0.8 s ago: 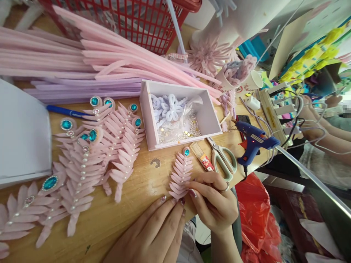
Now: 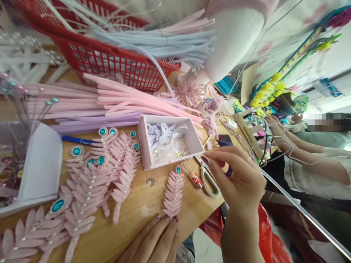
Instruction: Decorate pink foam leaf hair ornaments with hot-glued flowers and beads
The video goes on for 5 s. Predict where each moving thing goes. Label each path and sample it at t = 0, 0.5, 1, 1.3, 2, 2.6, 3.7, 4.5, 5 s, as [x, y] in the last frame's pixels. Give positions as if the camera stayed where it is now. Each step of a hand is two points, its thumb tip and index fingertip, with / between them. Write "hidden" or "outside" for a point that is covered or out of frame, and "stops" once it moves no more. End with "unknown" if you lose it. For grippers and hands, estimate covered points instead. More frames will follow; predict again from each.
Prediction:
right hand: [207, 159]/[201, 158] [178, 141]/[178, 151] [194, 168]/[193, 173] [183, 204]/[181, 209] [187, 208]/[179, 208] [183, 209]/[174, 205] [225, 204]/[223, 209] unknown

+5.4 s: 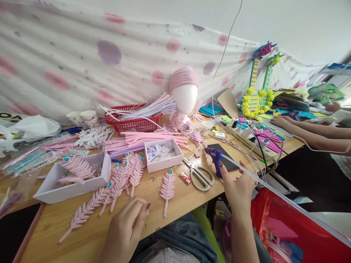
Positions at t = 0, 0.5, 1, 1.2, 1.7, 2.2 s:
blue hot glue gun: [216, 156] [221, 153] [194, 185] [194, 191] [194, 191] [191, 191]
left hand: [143, 203]/[149, 212] [166, 218]/[171, 207] [164, 222]/[175, 217] stops
right hand: [219, 161]/[231, 160] [210, 154]/[213, 158] [187, 189]/[201, 199] [187, 199]/[197, 201] stops

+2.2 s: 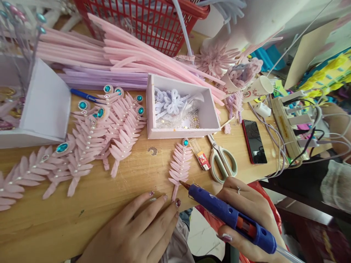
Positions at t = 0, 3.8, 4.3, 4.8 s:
blue hot glue gun: [230, 216] [258, 141] stops
right hand: [218, 233]/[217, 216] [190, 116]/[189, 124] [207, 149]/[208, 155] [185, 181]/[179, 182]

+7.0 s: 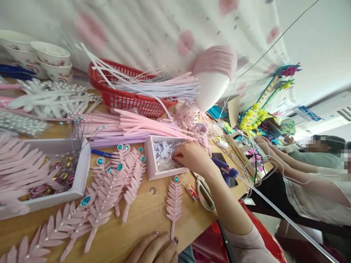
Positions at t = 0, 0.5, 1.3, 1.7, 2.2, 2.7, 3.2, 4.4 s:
right hand: [179, 156]/[178, 164] [191, 185]/[190, 188] [182, 217]/[175, 216] [183, 222]/[177, 218] [183, 222]/[174, 216] [193, 208]/[185, 210] [202, 201]/[197, 213] [189, 212]/[183, 223]

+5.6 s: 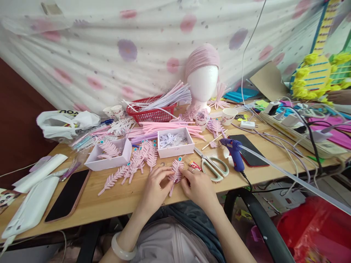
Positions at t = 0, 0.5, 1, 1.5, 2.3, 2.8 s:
pink leaf ornament with blue gem: [176, 172] [176, 172] [175, 172] [168, 182] [167, 177] [167, 177]
left hand: [175, 178]/[173, 172] [162, 171]/[160, 175] unknown
right hand: [185, 177]/[178, 171] [184, 177]/[178, 171] [187, 174]/[180, 167] [156, 172]/[157, 175] [164, 144]/[159, 137] [157, 156]/[152, 158]

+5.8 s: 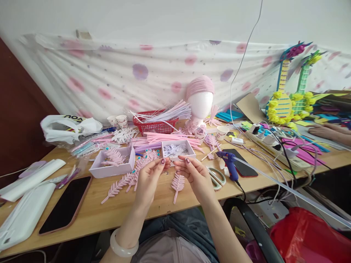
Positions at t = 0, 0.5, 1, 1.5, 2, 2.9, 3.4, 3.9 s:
left hand: [165, 159]/[166, 158] [170, 166]/[169, 165] [160, 157]/[163, 155] [154, 153]/[157, 153] [172, 160]/[167, 158] [163, 167]/[168, 166] [169, 170]/[168, 163] [167, 160]/[165, 157]
right hand: [185, 160]/[178, 158] [194, 159]/[176, 156] [197, 155]/[180, 158] [186, 165]/[187, 155] [169, 170]/[171, 156] [186, 155]/[186, 163] [180, 156]/[179, 157] [181, 160]/[170, 162]

